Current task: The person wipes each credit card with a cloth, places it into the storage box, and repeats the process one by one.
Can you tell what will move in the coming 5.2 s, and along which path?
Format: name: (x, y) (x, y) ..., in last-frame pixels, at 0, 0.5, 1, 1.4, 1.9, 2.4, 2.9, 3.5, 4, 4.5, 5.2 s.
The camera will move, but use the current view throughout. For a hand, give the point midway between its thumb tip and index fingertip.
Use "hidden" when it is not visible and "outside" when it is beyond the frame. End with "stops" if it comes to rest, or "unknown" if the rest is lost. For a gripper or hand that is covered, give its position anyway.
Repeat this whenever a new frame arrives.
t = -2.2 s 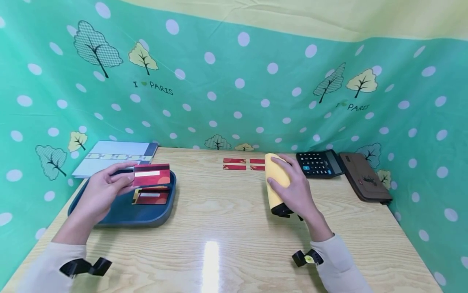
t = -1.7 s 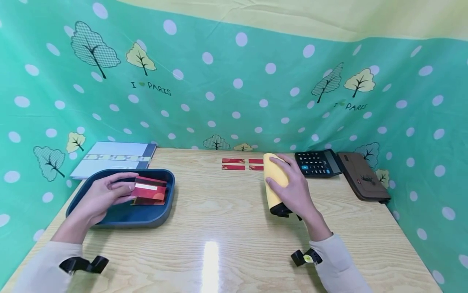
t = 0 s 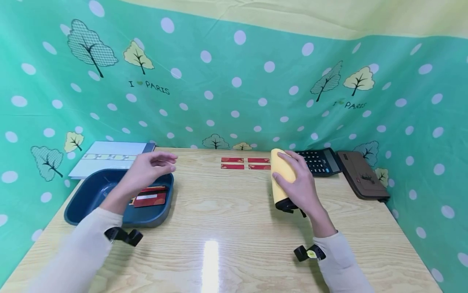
red credit card: (233, 163) (233, 163) (233, 163) (233, 163) (234, 164) (234, 164) (239, 163) (237, 165) (240, 171) (243, 170) (239, 173)
yellow and black cloth: (282, 179) (285, 179) (285, 180) (286, 179) (285, 180) (284, 180) (283, 180) (276, 183) (269, 186) (267, 186) (258, 191)
left hand: (172, 163) (212, 155) (222, 160) (224, 162) (223, 165) (223, 164) (227, 161) (224, 164) (226, 170) (229, 169) (233, 171)
right hand: (274, 164) (277, 164) (276, 164) (277, 164) (276, 164) (275, 164) (274, 165) (266, 168) (258, 173) (256, 173) (247, 179)

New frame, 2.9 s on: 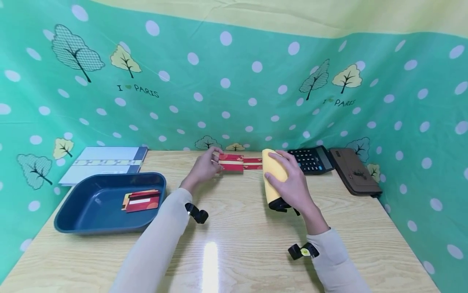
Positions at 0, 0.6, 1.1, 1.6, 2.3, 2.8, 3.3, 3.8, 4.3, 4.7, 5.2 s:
red credit card: (230, 164) (227, 166) (230, 171) (232, 171) (229, 174) (222, 173) (224, 171) (225, 167) (222, 165) stops
yellow and black cloth: (275, 179) (267, 183) (260, 186) (259, 186) (249, 191) (241, 192) (247, 187) (259, 180) (263, 178) stops
left hand: (220, 162) (216, 165) (218, 171) (220, 170) (225, 172) (223, 171) (219, 169) (210, 164) (211, 168) (208, 165) (208, 164)
right hand: (266, 165) (257, 168) (249, 173) (247, 173) (238, 179) (228, 182) (235, 175) (250, 166) (253, 165) stops

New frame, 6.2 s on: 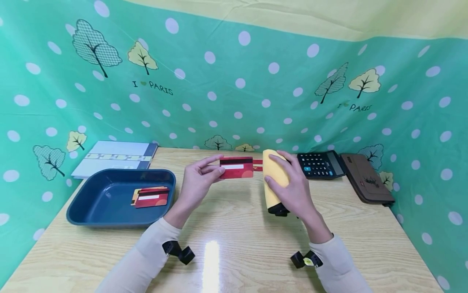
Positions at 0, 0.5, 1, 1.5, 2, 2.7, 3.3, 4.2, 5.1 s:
red credit card: (236, 168) (239, 171) (239, 173) (236, 175) (235, 177) (245, 173) (221, 164) (152, 181) (150, 189)
yellow and black cloth: (275, 181) (266, 187) (260, 191) (254, 196) (252, 196) (273, 183) (279, 180) stops
left hand: (220, 163) (224, 166) (228, 169) (233, 173) (233, 173) (228, 170) (201, 158) (131, 172) (132, 182)
right hand: (266, 168) (256, 173) (247, 179) (240, 185) (239, 185) (263, 169) (270, 165) stops

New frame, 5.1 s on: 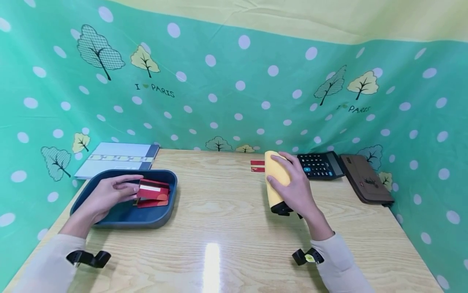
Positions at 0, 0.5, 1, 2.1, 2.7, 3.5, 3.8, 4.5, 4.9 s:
red credit card: (260, 166) (260, 166) (260, 166) (260, 166) (260, 166) (263, 165) (261, 164) (253, 156) (241, 162)
yellow and black cloth: (278, 182) (279, 182) (280, 181) (296, 175) (298, 174) (298, 174) (299, 175) (288, 178) (277, 182)
left hand: (134, 182) (136, 181) (138, 176) (238, 161) (251, 164) (251, 166) (250, 165) (240, 156) (229, 162)
right hand: (268, 168) (269, 168) (272, 166) (288, 159) (290, 158) (291, 158) (291, 158) (280, 162) (266, 168)

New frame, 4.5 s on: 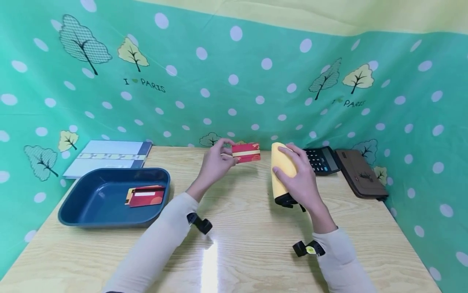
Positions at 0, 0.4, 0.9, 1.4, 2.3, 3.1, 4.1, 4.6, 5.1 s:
red credit card: (246, 153) (235, 159) (236, 165) (235, 169) (231, 171) (238, 169) (236, 163) (229, 160) (228, 160)
yellow and black cloth: (283, 174) (272, 179) (264, 182) (258, 186) (250, 193) (267, 182) stops
left hand: (234, 153) (223, 160) (224, 166) (227, 168) (232, 172) (224, 168) (222, 165) (217, 161) (215, 162)
right hand: (275, 158) (261, 165) (253, 169) (246, 173) (237, 181) (257, 168) (262, 165) stops

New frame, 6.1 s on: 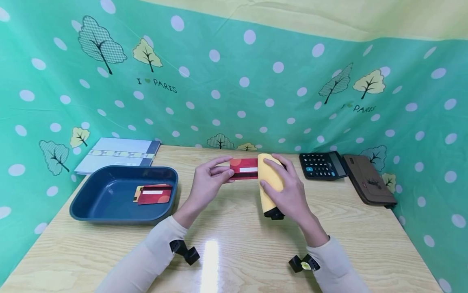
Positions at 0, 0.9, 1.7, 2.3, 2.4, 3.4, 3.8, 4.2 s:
red credit card: (245, 168) (242, 173) (244, 175) (250, 172) (248, 171) (180, 164) (155, 173) (154, 188)
yellow and black cloth: (271, 186) (260, 193) (263, 191) (277, 184) stops
left hand: (230, 165) (237, 172) (238, 173) (233, 168) (231, 166) (158, 158) (133, 167) (135, 178)
right hand: (260, 171) (247, 181) (251, 178) (267, 169) (269, 169) unknown

